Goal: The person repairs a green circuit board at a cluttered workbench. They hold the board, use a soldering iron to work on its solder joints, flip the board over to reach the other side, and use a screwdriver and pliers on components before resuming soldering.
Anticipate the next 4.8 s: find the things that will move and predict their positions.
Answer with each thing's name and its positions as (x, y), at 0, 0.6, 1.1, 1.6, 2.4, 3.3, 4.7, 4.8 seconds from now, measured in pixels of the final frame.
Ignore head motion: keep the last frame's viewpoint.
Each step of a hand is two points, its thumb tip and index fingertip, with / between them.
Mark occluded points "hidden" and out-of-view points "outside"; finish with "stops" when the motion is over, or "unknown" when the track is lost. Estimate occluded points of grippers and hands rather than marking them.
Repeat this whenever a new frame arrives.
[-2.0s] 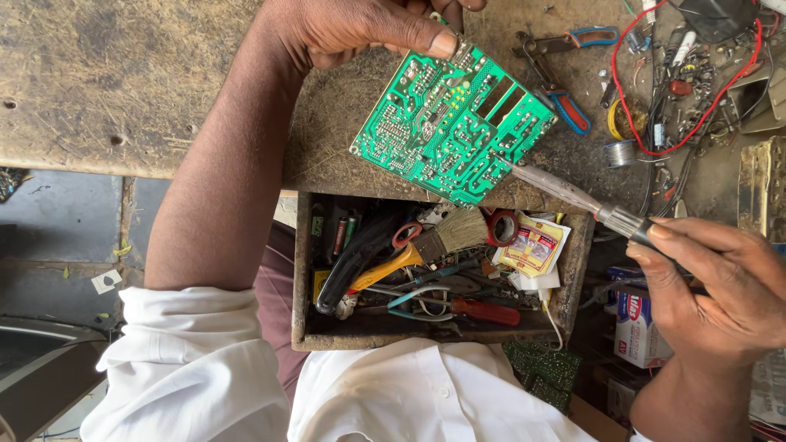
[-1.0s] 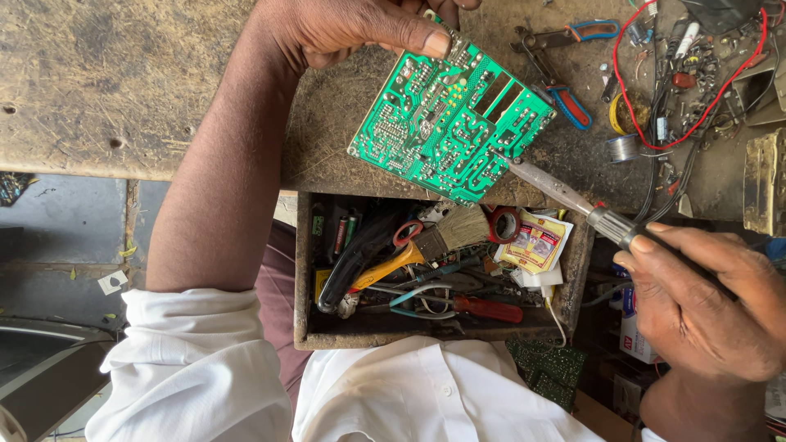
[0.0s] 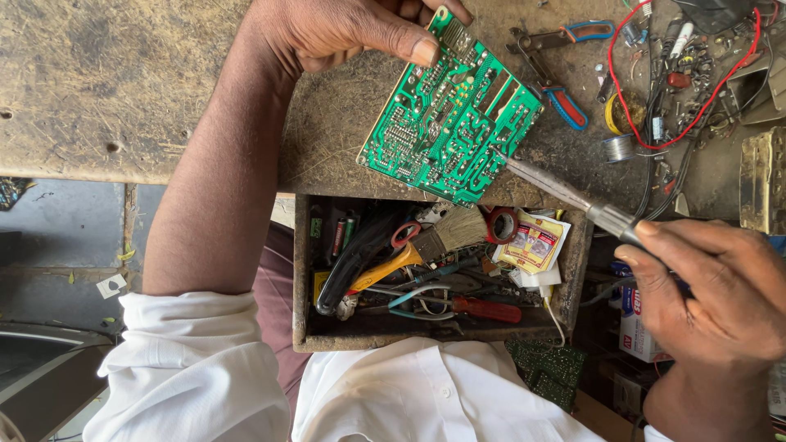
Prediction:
soldering iron with black handle: (608, 217) (613, 209) (615, 209) (619, 201) (615, 206) (596, 231) (630, 217) (619, 222)
left hand: (431, 60)/(459, 16) (430, 58)/(460, 15) (431, 60)/(461, 19) (431, 57)/(462, 18) (435, 52)/(462, 12) (433, 58)/(460, 21) (440, 44)/(456, 11) (440, 44)/(456, 12)
right hand: (623, 246)/(647, 228) (631, 239)/(647, 227) (639, 230)/(650, 224) (651, 224)/(674, 208) (644, 230)/(669, 218) (618, 258)/(634, 245) (665, 240)/(668, 224) (652, 242)/(659, 227)

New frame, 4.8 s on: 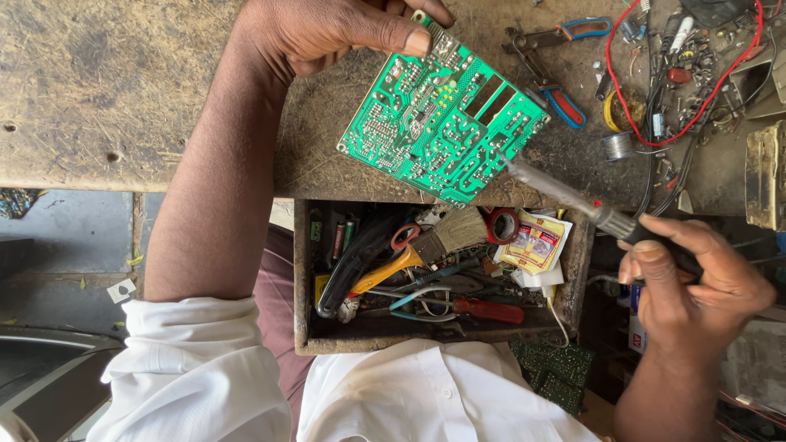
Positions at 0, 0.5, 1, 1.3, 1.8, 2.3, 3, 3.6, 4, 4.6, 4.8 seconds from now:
soldering iron with black handle: (609, 220) (590, 215) (583, 220) (583, 223) (583, 221) (576, 232) (587, 221) (592, 212) (593, 213) (604, 212) (601, 209)
right hand: (642, 239)/(648, 224) (619, 234)/(632, 218) (596, 243)/(626, 229) (593, 249)/(623, 239) (598, 251)/(625, 239) (602, 258)/(598, 254) (609, 254)/(611, 236) (613, 250)/(613, 227) (614, 250)/(620, 230) (628, 240)/(646, 221) (626, 233)/(643, 218)

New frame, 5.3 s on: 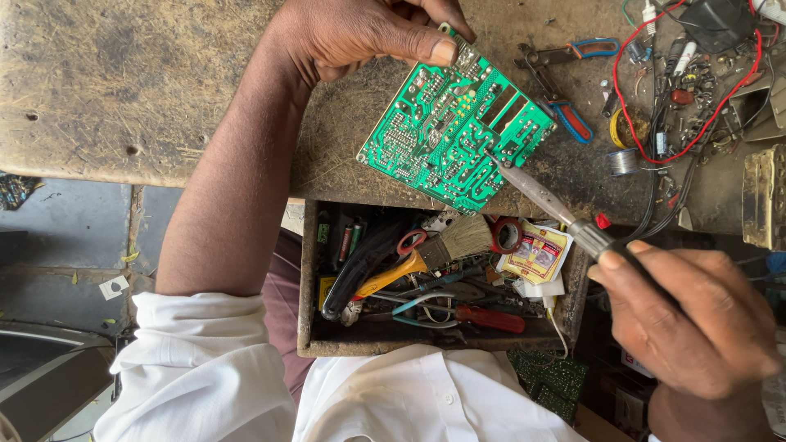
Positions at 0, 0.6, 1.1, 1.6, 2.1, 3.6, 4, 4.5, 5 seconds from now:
soldering iron with black handle: (587, 237) (593, 229) (608, 209) (602, 206) (604, 209) (615, 227) (597, 229) stops
right hand: (613, 262)/(613, 253) (608, 256)/(624, 239) (639, 226)/(653, 208) (637, 221)/(632, 212) (638, 224)/(635, 218) (639, 242)/(664, 232) (618, 251)/(645, 238) (609, 257)/(634, 242) (612, 251)/(636, 235)

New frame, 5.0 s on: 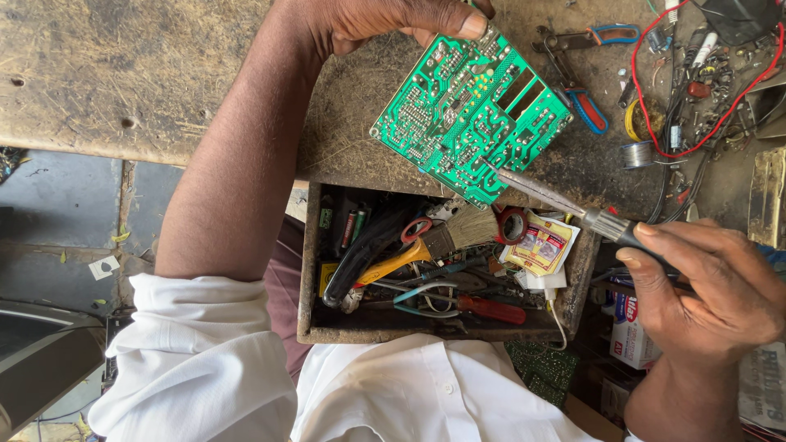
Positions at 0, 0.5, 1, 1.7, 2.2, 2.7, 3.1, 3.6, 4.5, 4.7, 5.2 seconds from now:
soldering iron with black handle: (602, 223) (601, 222) (603, 209) (595, 204) (620, 210) (607, 227) (602, 234) (604, 226) (601, 226) (600, 226) (594, 224)
right hand: (621, 246)/(647, 231) (621, 247)/(641, 230) (638, 220)/(647, 202) (636, 213)/(630, 206) (657, 219)/(639, 217) (639, 238)/(644, 227) (623, 250)/(645, 239) (636, 234)/(633, 227) (637, 240)/(629, 232) (635, 239)/(627, 233) (626, 235)/(618, 227)

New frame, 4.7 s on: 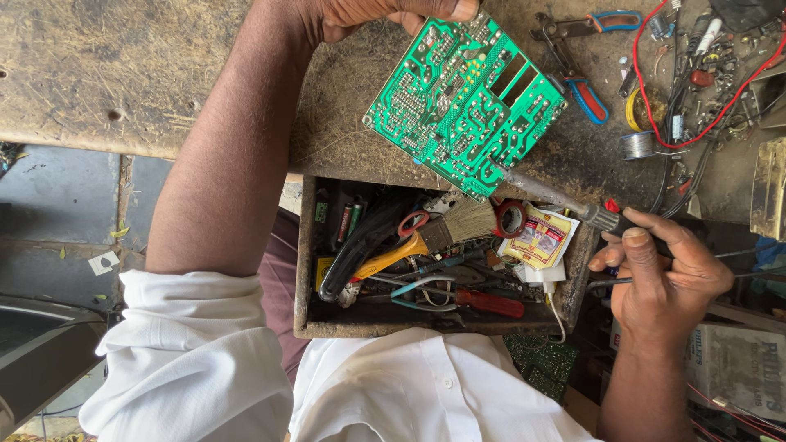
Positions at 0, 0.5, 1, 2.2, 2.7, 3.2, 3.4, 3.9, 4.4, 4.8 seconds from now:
soldering iron with black handle: (598, 217) (592, 215) (623, 216) (594, 231) (599, 220) (597, 217) (596, 215) (586, 217) (610, 218) (593, 223)
left hand: (464, 23)/(460, 8) (459, 18)/(459, 8) (459, 15)/(459, 11) (453, 22)/(448, 15) (424, 41)/(461, 9) (433, 36)/(462, 11) (435, 36)/(456, 12) (450, 24)/(447, 22) (450, 23)/(455, 15) (415, 52)/(448, 11)
right hand: (632, 230)/(625, 224) (623, 226)/(616, 218) (656, 232)/(638, 228) (605, 247)/(637, 238) (633, 233)/(639, 219) (631, 230)/(627, 222) (627, 226)/(624, 219) (617, 227)/(610, 214) (648, 233)/(630, 227) (625, 238)/(616, 229)

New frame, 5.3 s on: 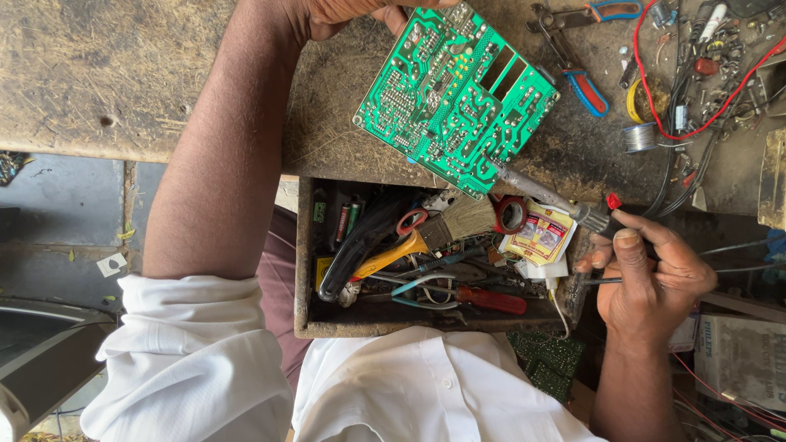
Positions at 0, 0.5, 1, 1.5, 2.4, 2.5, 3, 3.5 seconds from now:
left hand: (429, 15)/(444, 3) (442, 15)/(437, 12) (452, 7)/(448, 4) (448, 12)/(439, 9) (446, 12)/(436, 10) (446, 12)/(436, 11) (443, 14)/(435, 13) (421, 5)/(423, 13)

